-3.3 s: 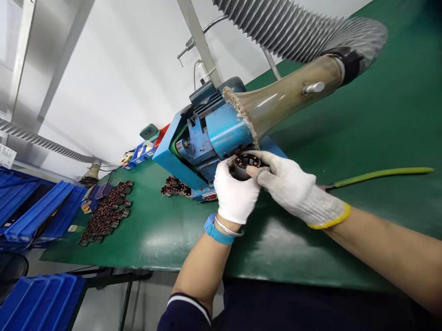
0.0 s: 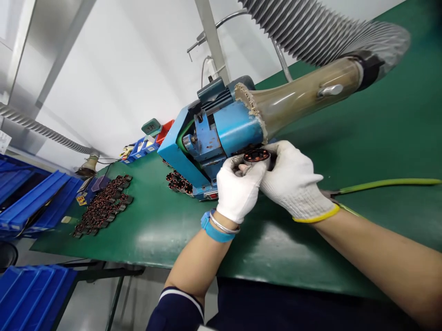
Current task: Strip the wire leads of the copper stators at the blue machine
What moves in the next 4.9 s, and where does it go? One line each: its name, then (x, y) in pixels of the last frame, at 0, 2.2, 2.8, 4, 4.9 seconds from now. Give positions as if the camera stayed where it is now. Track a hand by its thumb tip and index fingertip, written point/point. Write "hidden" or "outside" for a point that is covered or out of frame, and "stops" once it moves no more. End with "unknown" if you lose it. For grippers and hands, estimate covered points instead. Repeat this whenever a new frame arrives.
copper-wound stator: (256, 159) (251, 180) (248, 161) (249, 171) (244, 189)
left hand: (267, 157)/(253, 156) (276, 187)/(245, 166) (265, 162)/(248, 158) (280, 173)/(246, 164) (270, 190)/(238, 180)
right hand: (248, 162)/(258, 152) (249, 190)/(247, 169) (250, 162)/(242, 157) (251, 174)/(251, 161) (282, 147)/(289, 153)

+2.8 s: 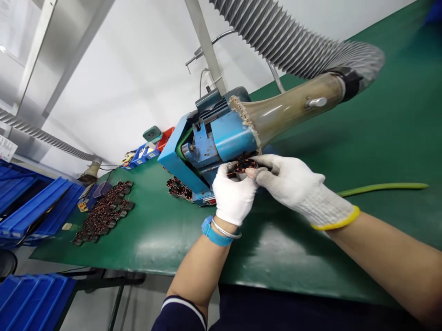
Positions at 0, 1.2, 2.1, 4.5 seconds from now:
copper-wound stator: (244, 168) (246, 177) (242, 196) hidden
left hand: (260, 169)/(244, 166) (274, 180)/(243, 171) (267, 197)/(236, 187) (177, 204)/(173, 205)
right hand: (246, 169)/(239, 164) (248, 181)/(248, 168) (276, 156)/(283, 161) (239, 222)/(232, 209)

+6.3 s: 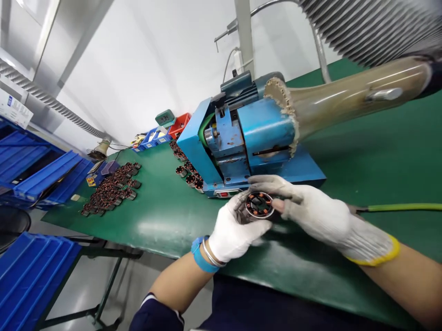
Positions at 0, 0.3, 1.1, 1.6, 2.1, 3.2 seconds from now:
copper-wound stator: (258, 206) (263, 198) (276, 165) (263, 196) (257, 191) (263, 183)
left hand: (280, 223)/(259, 193) (288, 214)/(257, 188) (305, 171)/(270, 158) (282, 202)/(255, 179) (269, 193)/(251, 178) (286, 190)/(258, 167)
right hand: (258, 201)/(248, 194) (282, 175)/(271, 169) (269, 172)/(262, 161) (266, 197)/(268, 194) (269, 186)/(276, 194) (264, 188)/(271, 171)

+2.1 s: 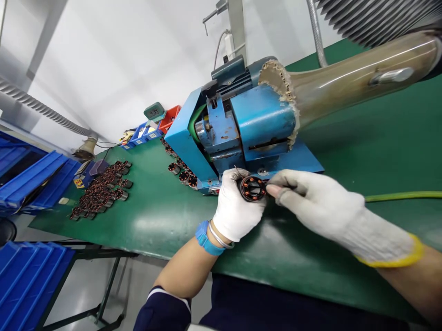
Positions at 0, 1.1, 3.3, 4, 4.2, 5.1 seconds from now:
copper-wound stator: (253, 188) (260, 180) (261, 162) (256, 160) (264, 160) (159, 218)
left hand: (265, 189)/(246, 174) (283, 186)/(253, 162) (293, 160)/(265, 154) (278, 159)/(264, 153) (288, 165)/(268, 157) (171, 223)/(153, 214)
right hand: (265, 183)/(272, 190) (261, 185)/(266, 166) (258, 166)/(252, 152) (257, 164)/(250, 154) (264, 168)/(256, 154) unknown

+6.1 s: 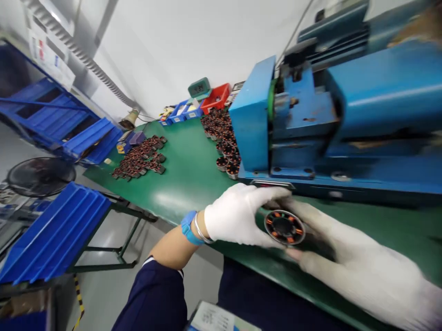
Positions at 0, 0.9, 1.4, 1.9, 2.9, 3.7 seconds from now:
copper-wound stator: (283, 227) (413, 157) (428, 179) (365, 194) (403, 186) hidden
left hand: (282, 242)/(285, 193) (413, 169)/(383, 149) (409, 199)/(363, 158) (358, 227)/(328, 177) (371, 208)/(332, 166) (404, 161)/(368, 149)
right hand: (292, 234)/(283, 193) (354, 165)/(353, 146) (358, 183)/(348, 155) unknown

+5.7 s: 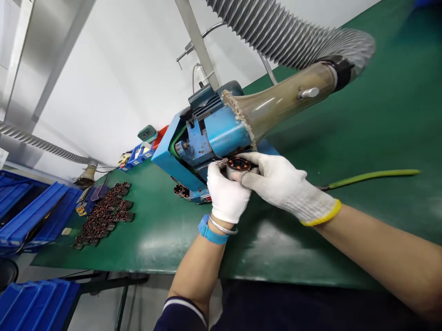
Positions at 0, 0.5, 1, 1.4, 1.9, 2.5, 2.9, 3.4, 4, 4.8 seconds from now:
copper-wound stator: (238, 168) (217, 212) (118, 231) stops
copper-wound stator: hidden hidden (182, 192) (174, 196) (236, 211) (238, 169) (242, 164) (239, 192) (237, 187) (241, 190)
left hand: (258, 171)/(230, 163) (247, 212)/(224, 197) (172, 217)/(155, 207) (185, 198)/(175, 191) (248, 220)/(234, 198) (260, 175)/(234, 165) (262, 169)/(238, 161) (255, 207)/(232, 177) (253, 200)/(240, 178) (252, 203)/(239, 178)
right hand: (231, 173)/(228, 161) (232, 220)/(227, 194) unknown

